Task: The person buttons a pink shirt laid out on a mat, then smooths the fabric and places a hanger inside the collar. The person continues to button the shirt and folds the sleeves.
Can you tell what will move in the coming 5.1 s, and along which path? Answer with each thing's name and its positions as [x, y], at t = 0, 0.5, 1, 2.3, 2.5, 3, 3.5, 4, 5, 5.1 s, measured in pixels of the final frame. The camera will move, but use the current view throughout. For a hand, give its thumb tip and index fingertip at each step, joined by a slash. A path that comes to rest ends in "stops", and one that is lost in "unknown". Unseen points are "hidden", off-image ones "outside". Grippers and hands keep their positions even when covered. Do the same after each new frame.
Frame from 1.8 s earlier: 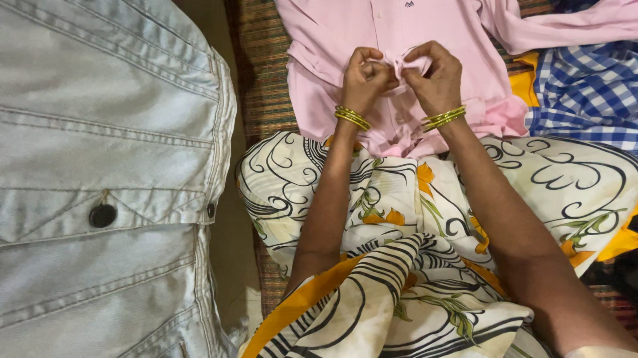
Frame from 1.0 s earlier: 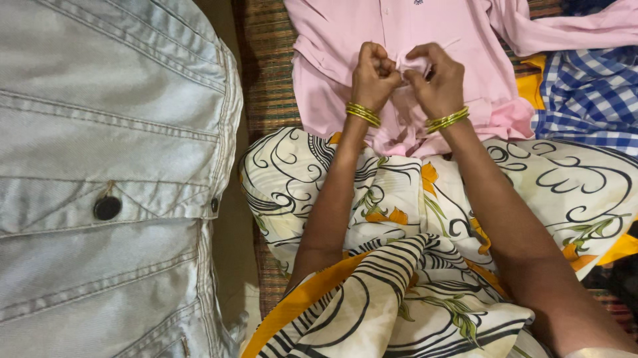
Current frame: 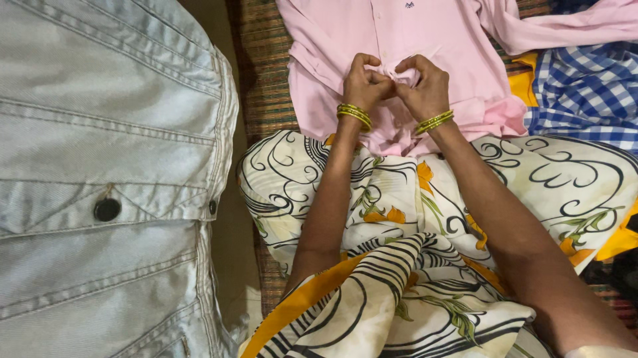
pink button-up shirt: [396, 45] [393, 47] [393, 46] [392, 43] [395, 45] [396, 63] [395, 41] stops
left hand: [390, 80]/[376, 62] [387, 79]/[374, 63] [390, 80]/[378, 59] [365, 54]/[356, 48] [360, 47]/[350, 41] [382, 62]/[373, 53] [403, 98]/[392, 88] [398, 98]/[392, 91] [393, 88]/[383, 87] [390, 86]/[380, 85]
right hand: [398, 84]/[401, 70] [400, 83]/[403, 65] [399, 87]/[403, 67] [416, 68]/[419, 55] [413, 77]/[415, 63] [418, 67]/[421, 63] [417, 70]/[417, 60] [407, 78]/[405, 67] [404, 88]/[405, 87] [402, 91]/[405, 90]

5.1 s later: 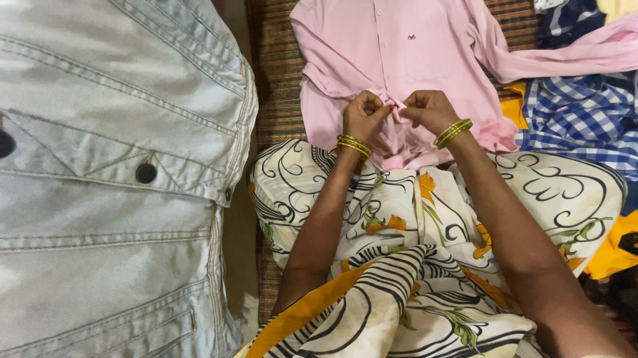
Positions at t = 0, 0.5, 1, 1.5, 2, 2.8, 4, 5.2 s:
left hand: [392, 108]/[382, 107] [394, 114]/[387, 113] [390, 115]/[387, 115] [392, 117]/[388, 118] [385, 114]/[382, 114] [384, 116]/[382, 110] [383, 117]/[377, 104] [383, 112]/[375, 100]
right hand: [402, 112]/[404, 112] [399, 115]/[399, 113] [396, 124]/[397, 123] [398, 115]/[396, 115] [396, 113]/[392, 113] [394, 121]/[394, 117] [391, 121]/[393, 117] [391, 114]/[392, 112]

